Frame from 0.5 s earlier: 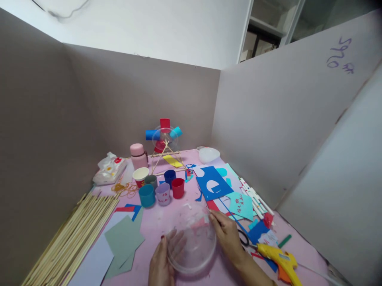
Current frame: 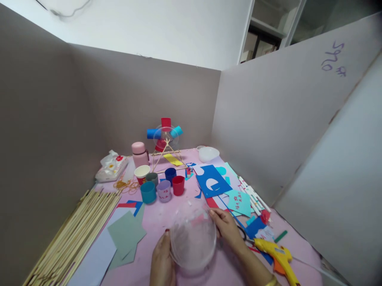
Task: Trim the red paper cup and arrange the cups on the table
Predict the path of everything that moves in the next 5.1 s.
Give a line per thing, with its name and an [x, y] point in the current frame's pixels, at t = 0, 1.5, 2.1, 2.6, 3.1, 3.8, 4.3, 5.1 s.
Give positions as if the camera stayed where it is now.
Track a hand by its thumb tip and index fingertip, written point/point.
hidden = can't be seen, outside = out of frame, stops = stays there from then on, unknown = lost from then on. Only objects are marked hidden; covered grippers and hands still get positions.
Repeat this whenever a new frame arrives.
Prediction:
yellow hot glue gun: [276, 253] [283, 251] [280, 252] [284, 248] [292, 249] [317, 283] [320, 281] outside
small blue paper scrap: [255, 228] [255, 228] [255, 228] [255, 228] [266, 215] [267, 225] [284, 221] [284, 221]
left hand: [173, 229]/[177, 227] [190, 232]/[185, 220] [192, 235]/[186, 221] [193, 235]/[186, 222] [189, 234]/[168, 215] [260, 218]/[253, 216] [309, 278]/[304, 260] [314, 274]/[316, 280]
right hand: [210, 209]/[205, 217] [295, 259]/[290, 258] [287, 264]/[293, 274] [290, 265]/[291, 269] [290, 269]/[284, 254] outside [317, 283]/outside outside

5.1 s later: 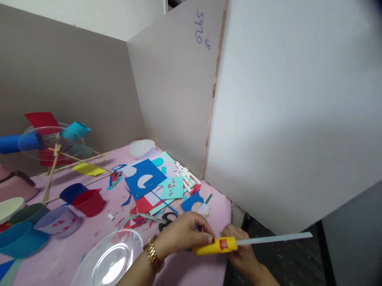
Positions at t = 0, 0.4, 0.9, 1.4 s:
yellow hot glue gun: [218, 246] [215, 252] [223, 218] [199, 227]
small blue paper scrap: [193, 203] [193, 203] [195, 212] [176, 232]
left hand: [211, 241]/[214, 243] [210, 243]/[213, 248] [189, 210]/[195, 203] outside/[41, 284]
right hand: [221, 244]/[224, 248] [218, 245]/[222, 252] [216, 233]/[218, 231] [189, 249]/[189, 244]

